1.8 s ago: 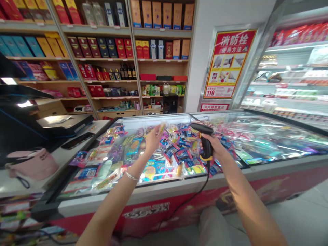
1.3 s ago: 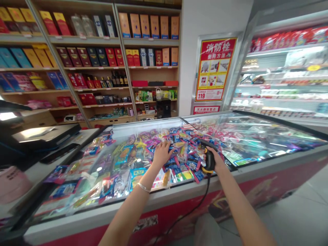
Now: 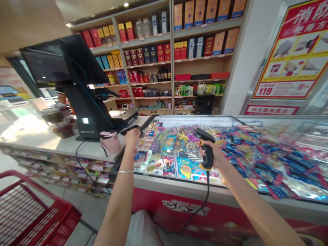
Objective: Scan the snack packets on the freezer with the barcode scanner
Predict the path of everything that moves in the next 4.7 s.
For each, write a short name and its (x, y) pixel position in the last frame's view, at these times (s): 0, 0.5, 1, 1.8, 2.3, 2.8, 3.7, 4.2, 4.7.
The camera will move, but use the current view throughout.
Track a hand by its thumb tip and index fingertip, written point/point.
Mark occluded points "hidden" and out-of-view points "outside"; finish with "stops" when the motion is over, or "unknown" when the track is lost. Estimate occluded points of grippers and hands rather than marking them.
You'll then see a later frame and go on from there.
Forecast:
black and yellow barcode scanner: (207, 145) (177, 155) (178, 154) (189, 149) stops
clear packet with yellow snack: hidden (137, 140) (145, 134) (167, 135) (167, 135) stops
left hand: (140, 133)/(140, 132) (143, 140)/(139, 140) (148, 136)/(145, 134) (174, 135)/(170, 134) (174, 135)/(170, 135) (175, 140)/(172, 137) (176, 137)/(172, 135) stops
right hand: (202, 142)/(201, 142) (172, 151)/(172, 154) (173, 149)/(172, 153) (183, 150)/(185, 153) (184, 150)/(186, 151) (186, 151)/(187, 153) (186, 152)/(188, 153) (186, 151)/(188, 153) (186, 153)/(188, 155)

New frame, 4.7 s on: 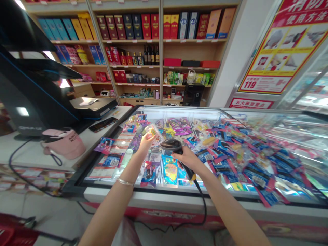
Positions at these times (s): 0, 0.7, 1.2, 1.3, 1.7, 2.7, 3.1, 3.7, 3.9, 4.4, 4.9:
black and yellow barcode scanner: (178, 152) (177, 151) (177, 151) (177, 150) (177, 152) (178, 150) (180, 149) (266, 162) (297, 167) (298, 167) (236, 140)
clear packet with yellow snack: (153, 133) (156, 132) (156, 130) (156, 130) (155, 130) (154, 129) (154, 130) (216, 130) (228, 138) hidden hidden
right hand: (172, 156)/(174, 159) (173, 155)/(176, 159) (171, 155)/(174, 159) (171, 155)/(174, 159) (169, 154)/(171, 158) (172, 154)/(174, 159) (172, 150)/(173, 152) unknown

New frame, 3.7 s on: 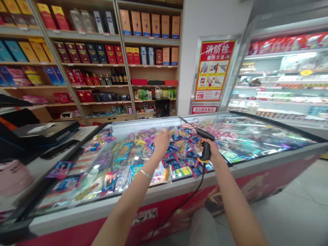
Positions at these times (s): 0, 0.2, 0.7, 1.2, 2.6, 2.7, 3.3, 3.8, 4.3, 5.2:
black and yellow barcode scanner: (192, 149) (208, 147) (209, 148) (165, 138) (128, 153) (133, 148) (138, 153) (139, 153) (138, 152) (139, 149)
clear packet with yellow snack: (164, 134) (175, 139) hidden hidden hidden hidden hidden hidden hidden hidden
blue and pink snack packet: (60, 169) (60, 169) (60, 169) (60, 169) (93, 150) (97, 149) (116, 148) (116, 149) (120, 149) (121, 148)
left hand: (170, 135)/(168, 133) (179, 142)/(178, 137) (173, 139)/(173, 137) (85, 143)/(89, 141) (87, 150)/(91, 151) unknown

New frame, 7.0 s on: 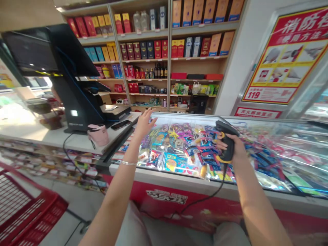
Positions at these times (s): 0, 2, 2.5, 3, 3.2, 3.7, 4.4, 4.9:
black and yellow barcode scanner: (227, 139) (182, 143) (182, 143) (192, 134) (215, 132) (255, 156) (240, 143) (164, 134)
blue and pink snack packet: (125, 148) (163, 132) (163, 132) (166, 126) (184, 124) (206, 134) hidden hidden
left hand: (157, 118)/(156, 110) (167, 133)/(165, 133) (167, 132)/(164, 133) (170, 127)/(169, 125) (185, 127)/(186, 123) (208, 138)/(206, 132) (187, 128)/(188, 124) (140, 126)/(142, 121)
right hand: (225, 135)/(223, 134) (177, 141)/(178, 143) (177, 141)/(178, 143) (187, 130)/(188, 132) (211, 127)/(210, 129) (254, 150)/(252, 150) (234, 137)/(232, 137) (160, 130)/(159, 131)

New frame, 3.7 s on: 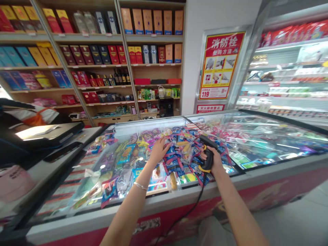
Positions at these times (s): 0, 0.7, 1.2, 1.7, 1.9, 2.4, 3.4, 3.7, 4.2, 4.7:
black and yellow barcode scanner: (209, 152) (194, 144) (118, 154) (117, 166) (120, 165) (132, 159) (133, 161) (133, 161) (140, 151) (204, 145)
blue and pink snack packet: (95, 150) (95, 150) (97, 150) (99, 151) (104, 152) (106, 149) (120, 154) (119, 154) (112, 148) (164, 137)
left hand: (170, 144)/(169, 138) (146, 139)/(148, 134) (92, 148)/(94, 141) (99, 157)/(102, 148) (103, 156)/(105, 151) (105, 146)/(111, 150) (118, 157)/(123, 148) (118, 157)/(123, 148) (115, 151)/(118, 143) (163, 139)/(167, 131)
right hand: (206, 147)/(205, 147) (189, 139)/(188, 139) (113, 151)/(112, 152) (111, 161)/(110, 165) (113, 160)/(112, 163) (126, 156)/(125, 158) (127, 159)/(127, 161) (127, 159)/(126, 161) (135, 146)/(134, 148) (201, 139)/(199, 140)

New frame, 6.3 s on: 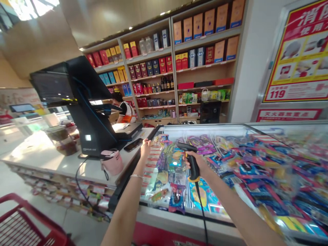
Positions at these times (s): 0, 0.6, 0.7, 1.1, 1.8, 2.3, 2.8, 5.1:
black and yellow barcode scanner: (191, 159) (186, 166) (186, 166) (187, 166) (187, 168) (187, 169) (189, 168) (192, 166)
clear packet with yellow snack: hidden (153, 142) (155, 141) (158, 142) (168, 145) (168, 145) (170, 148) (170, 147)
left hand: (150, 141)/(148, 139) (157, 141)/(155, 141) (159, 140)/(155, 140) unknown
right hand: (186, 153)/(185, 154) (181, 160)/(178, 161) (181, 159)/(178, 161) (182, 160)/(179, 161) (180, 165)/(181, 167) (181, 166)/(181, 167) (183, 167)/(185, 170) (186, 166)/(187, 169)

